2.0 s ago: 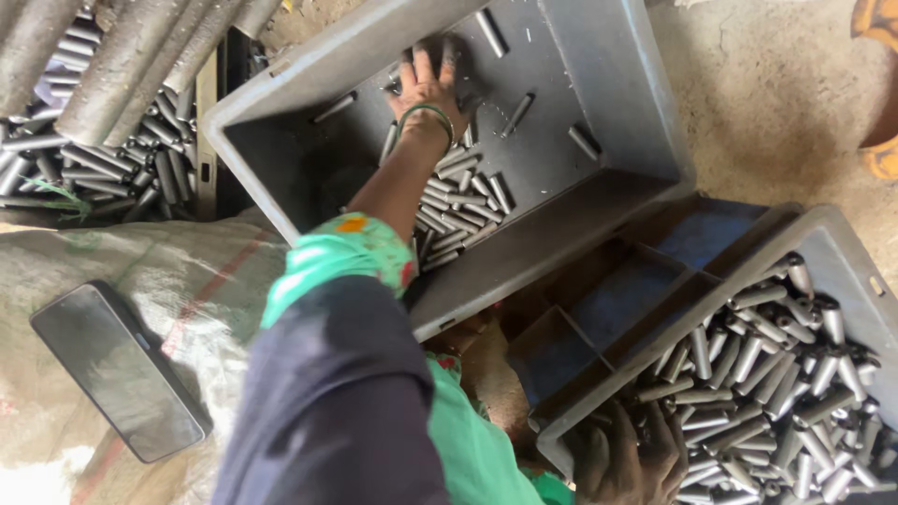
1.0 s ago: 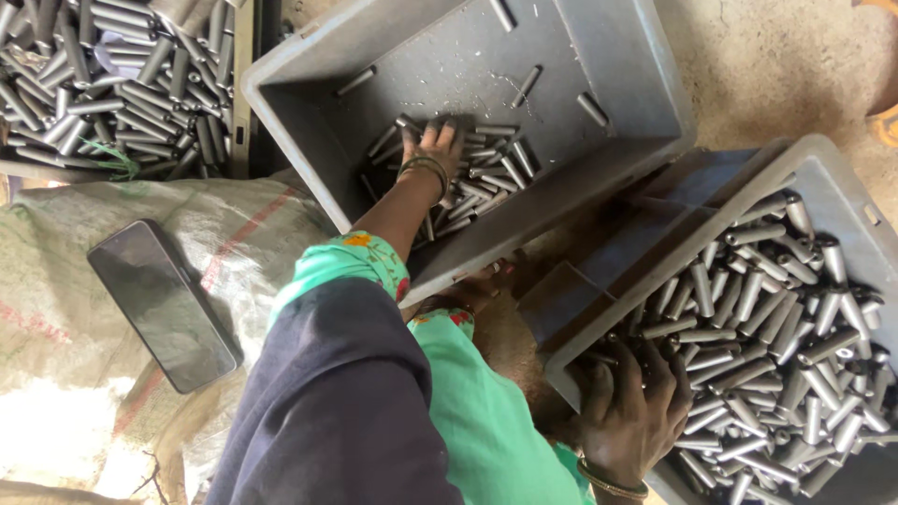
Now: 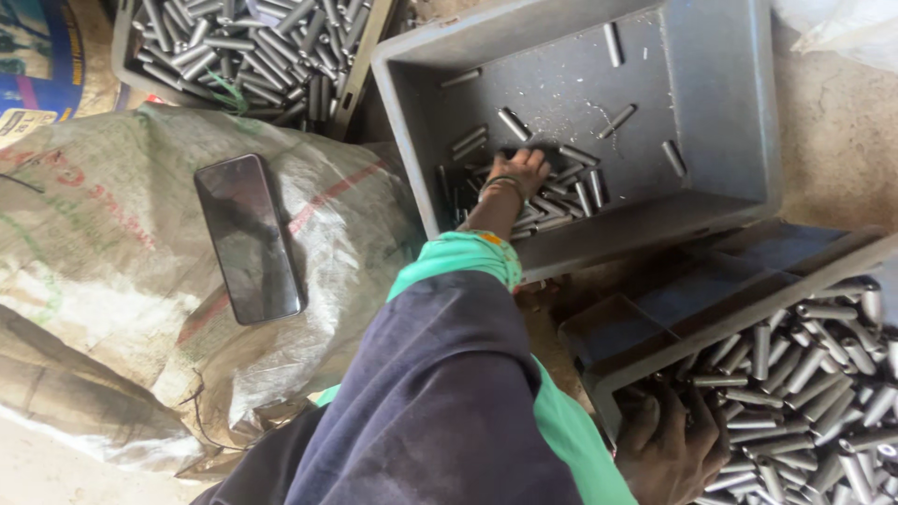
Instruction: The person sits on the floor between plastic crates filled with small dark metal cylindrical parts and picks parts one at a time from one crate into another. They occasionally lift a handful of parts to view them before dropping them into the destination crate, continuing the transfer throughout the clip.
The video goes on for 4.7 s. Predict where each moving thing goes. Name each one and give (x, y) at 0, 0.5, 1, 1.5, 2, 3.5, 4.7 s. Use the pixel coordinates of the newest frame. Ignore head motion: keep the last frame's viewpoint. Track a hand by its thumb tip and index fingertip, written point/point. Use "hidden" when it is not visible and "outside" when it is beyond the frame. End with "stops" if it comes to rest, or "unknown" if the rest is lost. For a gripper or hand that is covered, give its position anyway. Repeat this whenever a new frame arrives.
handful of small metal cylinders: (530, 159) (528, 161) (519, 160) (560, 192) (644, 339) outside outside
left hand: (530, 182)/(553, 158) (535, 184)/(551, 157) (528, 185)/(524, 166) (577, 206)/(585, 190) (703, 380)/(704, 336) outside outside
right hand: (651, 400)/(660, 388) (647, 405)/(657, 384) (646, 413)/(656, 397) (644, 423)/(662, 408) (630, 457)/(692, 441) outside outside

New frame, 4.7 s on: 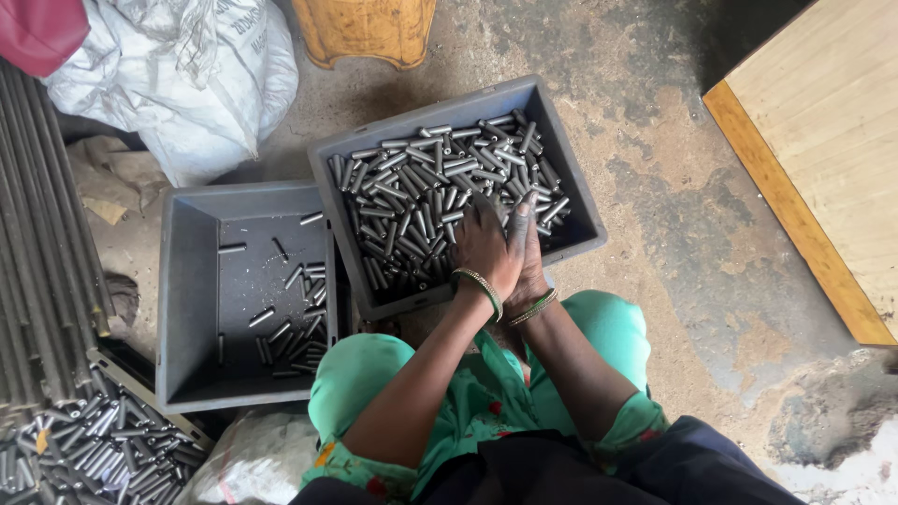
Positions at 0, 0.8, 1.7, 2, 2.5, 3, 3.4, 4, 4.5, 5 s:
handful of small metal cylinders: (502, 231) (491, 262) (479, 231) (475, 234) (448, 254) (471, 288) (617, 321) (862, 503) outside outside
left hand: (522, 208)/(470, 186) (498, 195)/(503, 179) (390, 189)/(441, 154) (379, 197)/(431, 166) (367, 209)/(413, 178) (388, 222)/(430, 209) (388, 227)/(419, 216) (383, 224)/(406, 217) (375, 218)/(390, 212) (374, 225)/(385, 222)
right hand: (534, 196)/(481, 201) (484, 233)/(473, 235) (432, 246)/(513, 185) (437, 247)/(504, 200) (419, 273)/(462, 235) (439, 305)/(490, 272) (581, 318)/(650, 296) (785, 420)/outside outside outside

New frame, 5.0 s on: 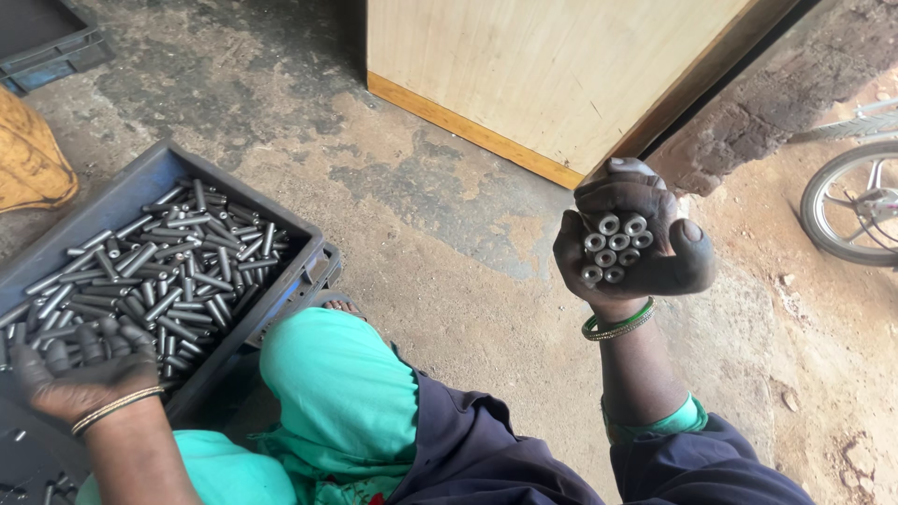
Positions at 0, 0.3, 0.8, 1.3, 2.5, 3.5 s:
handful of small metal cylinders: (615, 247) (633, 264) (638, 257) (652, 240) (483, 232) (165, 236)
left hand: (11, 339)/(45, 329) (22, 332)/(52, 327) (24, 340)/(51, 331) (13, 345)/(42, 331) (17, 331)/(26, 314) outside
right hand: (564, 207)/(640, 198) (585, 226)/(609, 213) (597, 219)/(634, 210) (604, 204)/(653, 183) (488, 186)/(490, 188) (116, 243)/(121, 209)

